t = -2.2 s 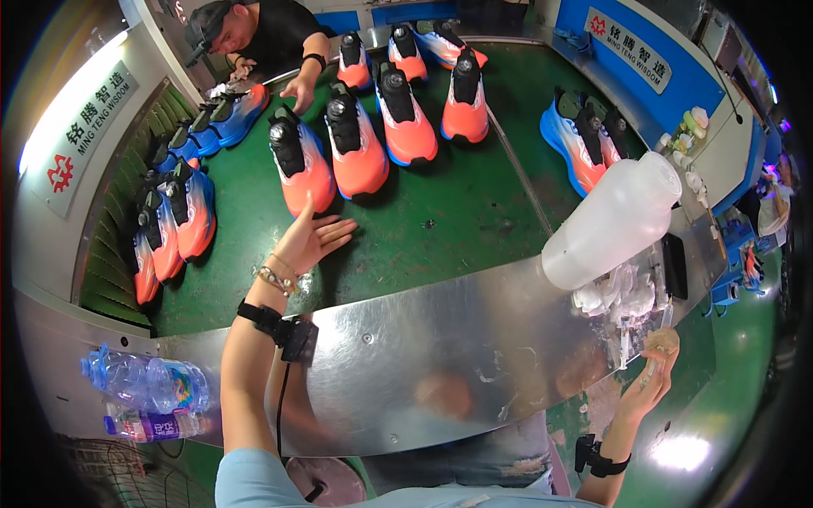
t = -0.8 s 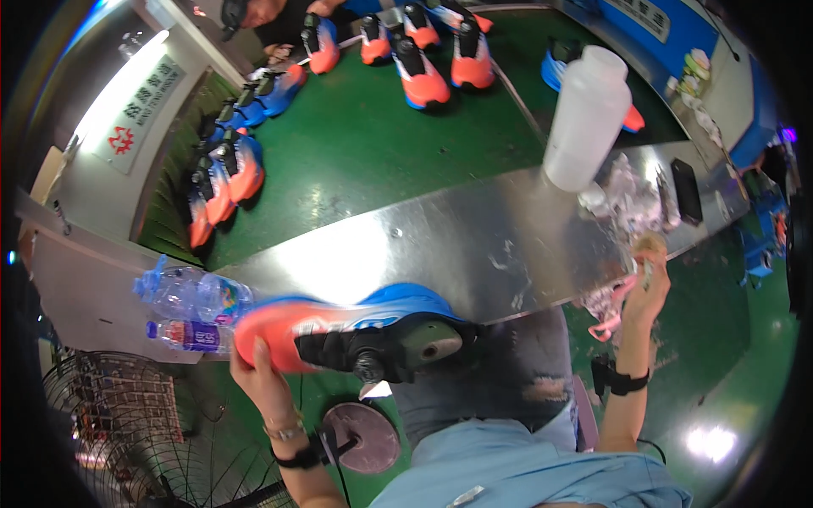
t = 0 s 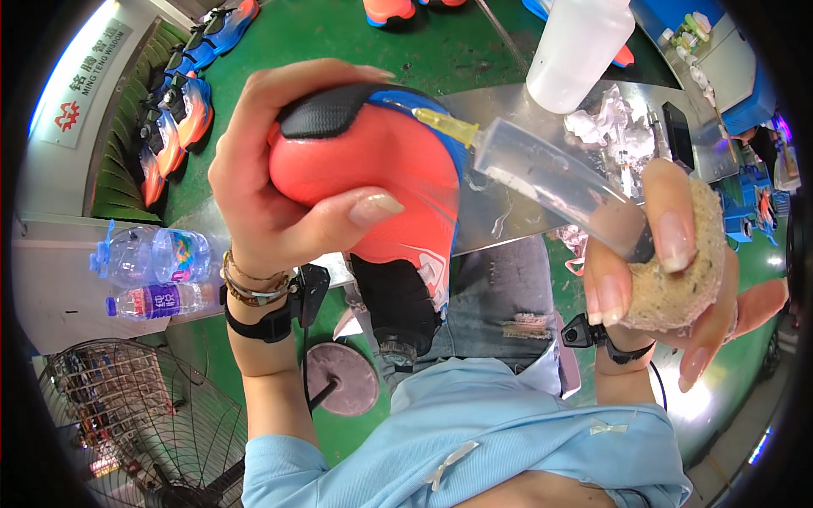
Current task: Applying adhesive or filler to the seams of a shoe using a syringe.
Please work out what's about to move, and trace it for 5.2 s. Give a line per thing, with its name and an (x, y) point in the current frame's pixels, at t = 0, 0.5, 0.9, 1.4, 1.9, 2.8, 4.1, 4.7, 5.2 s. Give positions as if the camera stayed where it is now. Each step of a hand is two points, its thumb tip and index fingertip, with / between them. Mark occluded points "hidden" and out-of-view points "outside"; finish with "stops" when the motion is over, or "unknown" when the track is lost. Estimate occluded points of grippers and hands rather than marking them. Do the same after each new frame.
orange and blue sneaker: (375, 203) (379, 161) (353, 143) (333, 147) (329, 181) (317, 210) (383, 232) (403, 201) (404, 171)
syringe with sponge pad: (629, 235) (614, 227) (547, 219) (497, 227) (500, 249) (456, 215) (546, 288) (580, 282) (562, 270)
left hand: (390, 201)/(341, 69) (380, 210)/(330, 42) (309, 149)/(267, 28) (275, 108)/(251, 59) (246, 76)/(228, 42) (220, 240)/(233, 232) (421, 290)/(448, 247) (446, 231)/(470, 191) (446, 175)/(468, 151)
right hand: (784, 294)/(685, 390) (761, 262)/(682, 367) (676, 243)/(622, 323) (605, 231)/(537, 292) (582, 257)/(522, 307) (494, 229)/(458, 264) (646, 284)/(585, 376) (633, 317)/(599, 378) (614, 335)/(559, 371)

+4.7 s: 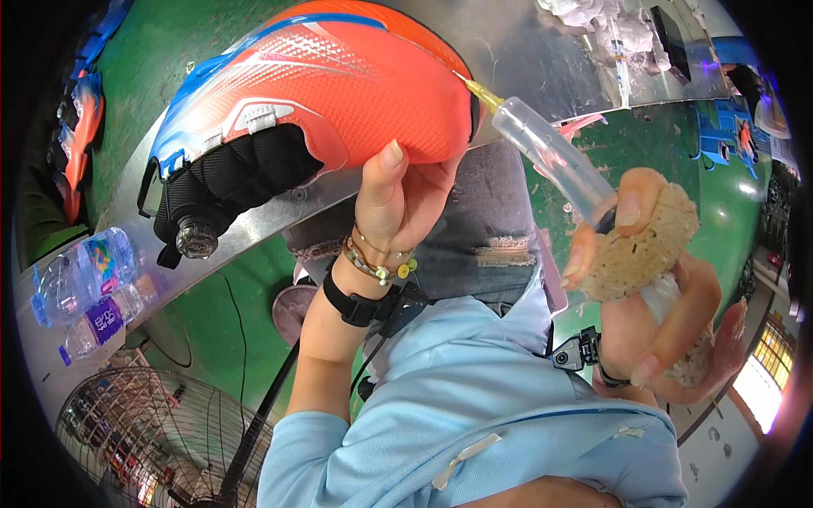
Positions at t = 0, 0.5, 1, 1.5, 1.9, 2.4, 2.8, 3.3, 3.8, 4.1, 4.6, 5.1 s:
orange and blue sneaker: (311, 114) (301, 77) (284, 50) (107, 78) (95, 84) stops
syringe with sponge pad: (616, 226) (600, 212) (540, 220) (699, 170) (703, 161) (700, 168) (708, 150) (655, 80) (666, 89) (673, 97) (662, 87) (670, 57)
left hand: (380, 146)/(414, 84) (366, 58)/(404, 25) (348, 10)/(397, 15) (96, 97)/(114, 79) unknown
right hand: (709, 309)/(637, 375) (694, 355)/(594, 394) (587, 341)/(528, 324) (709, 244)/(673, 219) (714, 217)/(685, 191) (715, 222)/(675, 193) (727, 208)/(681, 171) (671, 100)/(642, 83) (681, 110)/(647, 94) (691, 119)/(659, 103) (674, 110)/(646, 92) (707, 102)/(654, 79)

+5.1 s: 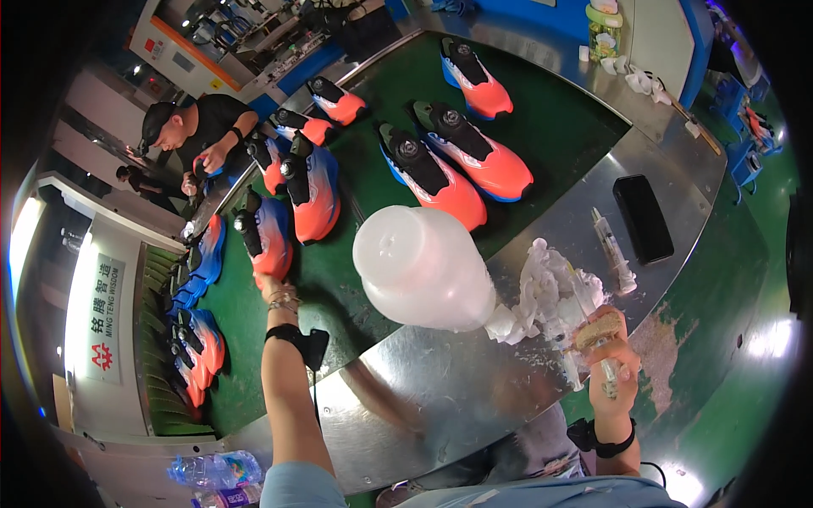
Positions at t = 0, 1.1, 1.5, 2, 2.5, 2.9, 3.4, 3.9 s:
orange and blue sneaker: (267, 239) (334, 487) outside outside (316, 481) (302, 477) (310, 463) (316, 460)
syringe with sponge pad: (597, 330) (583, 380) outside outside outside (395, 503) (409, 492) (430, 490)
left hand: (258, 262)/(268, 265) (255, 491)/(252, 476) outside/(248, 449) outside/(251, 452) outside/(217, 426) (214, 458)/(213, 407) (205, 421)/(220, 392) (213, 404)/(231, 389)
right hand: (630, 369)/(583, 364) (595, 395)/(571, 387) outside outside outside outside outside (479, 502)/outside

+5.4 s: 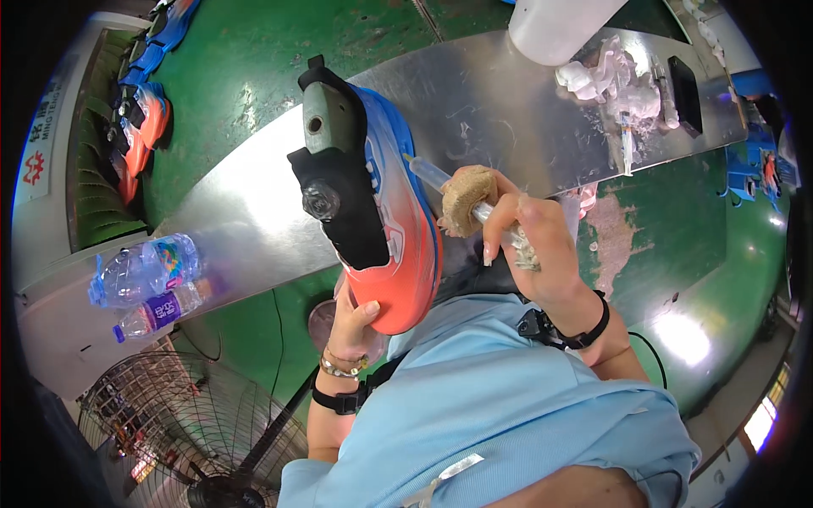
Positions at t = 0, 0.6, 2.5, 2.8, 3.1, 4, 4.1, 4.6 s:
orange and blue sneaker: (379, 203) (393, 173) (419, 71) (423, 68) (422, 59) (159, 90) stops
syringe with sponge pad: (467, 198) (569, 229) (581, 226) (574, 219) (568, 222) (642, 111) (644, 105) (664, 132)
left hand: (373, 302)/(378, 266) (442, 257)/(469, 205) (468, 70)/(494, 75) (470, 79)/(496, 85) (478, 74)/(501, 79) (219, 52)/(237, 47) (258, 14)/(281, 16) outside
right hand: (519, 203)/(490, 258) (699, 260)/(591, 317) (606, 323)/(559, 302) (586, 314)/(550, 287) (564, 319)/(549, 287) (636, 159)/(636, 116) (647, 149)/(641, 114) (658, 160)/(656, 137)

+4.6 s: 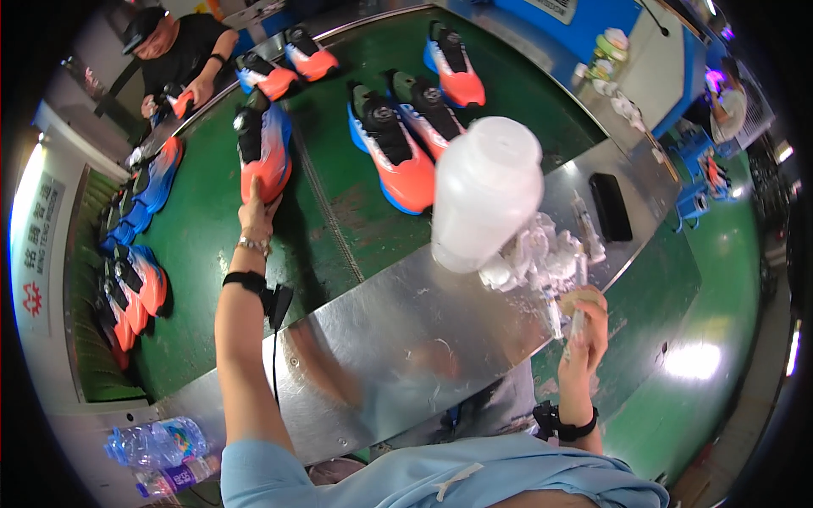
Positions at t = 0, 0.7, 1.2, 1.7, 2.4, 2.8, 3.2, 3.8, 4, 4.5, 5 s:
orange and blue sneaker: (264, 150) (286, 437) (275, 458) (290, 489) (282, 435) (279, 398) (270, 391) (274, 378) (274, 376) (281, 376) (323, 415)
syringe with sponge pad: (581, 301) (578, 315) (571, 372) (488, 486) (442, 431) (411, 416) (393, 420) (418, 417) (415, 414) (382, 389) (388, 407)
left hand: (253, 178)/(261, 187) (273, 489)/(273, 475) (214, 446)/(183, 390) (319, 467)/(246, 399) (267, 437)/(218, 333) (201, 385)/(188, 305) (164, 348)/(169, 302) (163, 312)/(178, 297) (172, 319)/(186, 305) (215, 416)/(227, 411) (326, 475)/(335, 456)
right hand: (575, 334)/(574, 306) (571, 334)/(570, 310) (622, 417)/(571, 386) (630, 497)/outside (548, 421)/(487, 492) (490, 401)/(440, 464) (455, 405)/(426, 461) (471, 402)/(449, 451) (462, 401)/(443, 447) (425, 382)/(405, 426) (435, 383)/(415, 430)

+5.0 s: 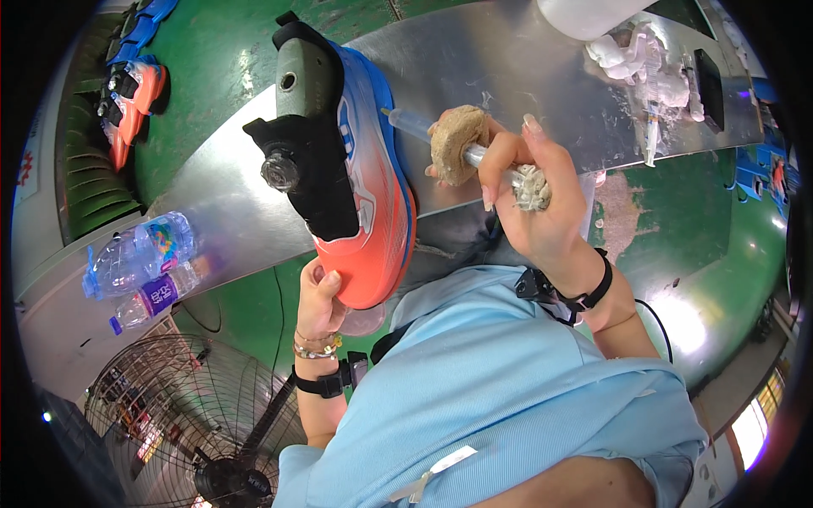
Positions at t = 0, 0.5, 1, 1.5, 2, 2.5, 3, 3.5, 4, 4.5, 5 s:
orange and blue sneaker: (343, 171) (350, 160) (391, 113) (400, 80) (382, 34) (367, 17) (210, 39) (154, 68) stops
orange and blue sneaker: outside outside outside outside outside outside outside outside outside outside (281, 236)
syringe with sponge pad: (457, 144) (531, 202) (635, 210) (657, 200) (620, 176) (580, 178) (698, 164) (700, 135) (690, 155) (701, 157) (692, 154)
left hand: (330, 271)/(345, 247) (372, 263)/(409, 212) (452, 162)/(478, 112) (476, 108)/(498, 66) (459, 35)/(478, 25) (430, 9)/(476, 15) (220, 34)/(246, 25) outside outside (291, 137)/(318, 126) (204, 273)/(204, 253)
right hand: (541, 121)/(492, 192) (678, 216)/(625, 292) (741, 247)/(673, 317) (755, 241)/(683, 305) (693, 277)/(602, 287) (613, 280)/(574, 265) (703, 244)/(663, 224) (711, 168)/(682, 163) (701, 190)/(677, 187) (714, 199)/(686, 187) (713, 182)/(689, 171)

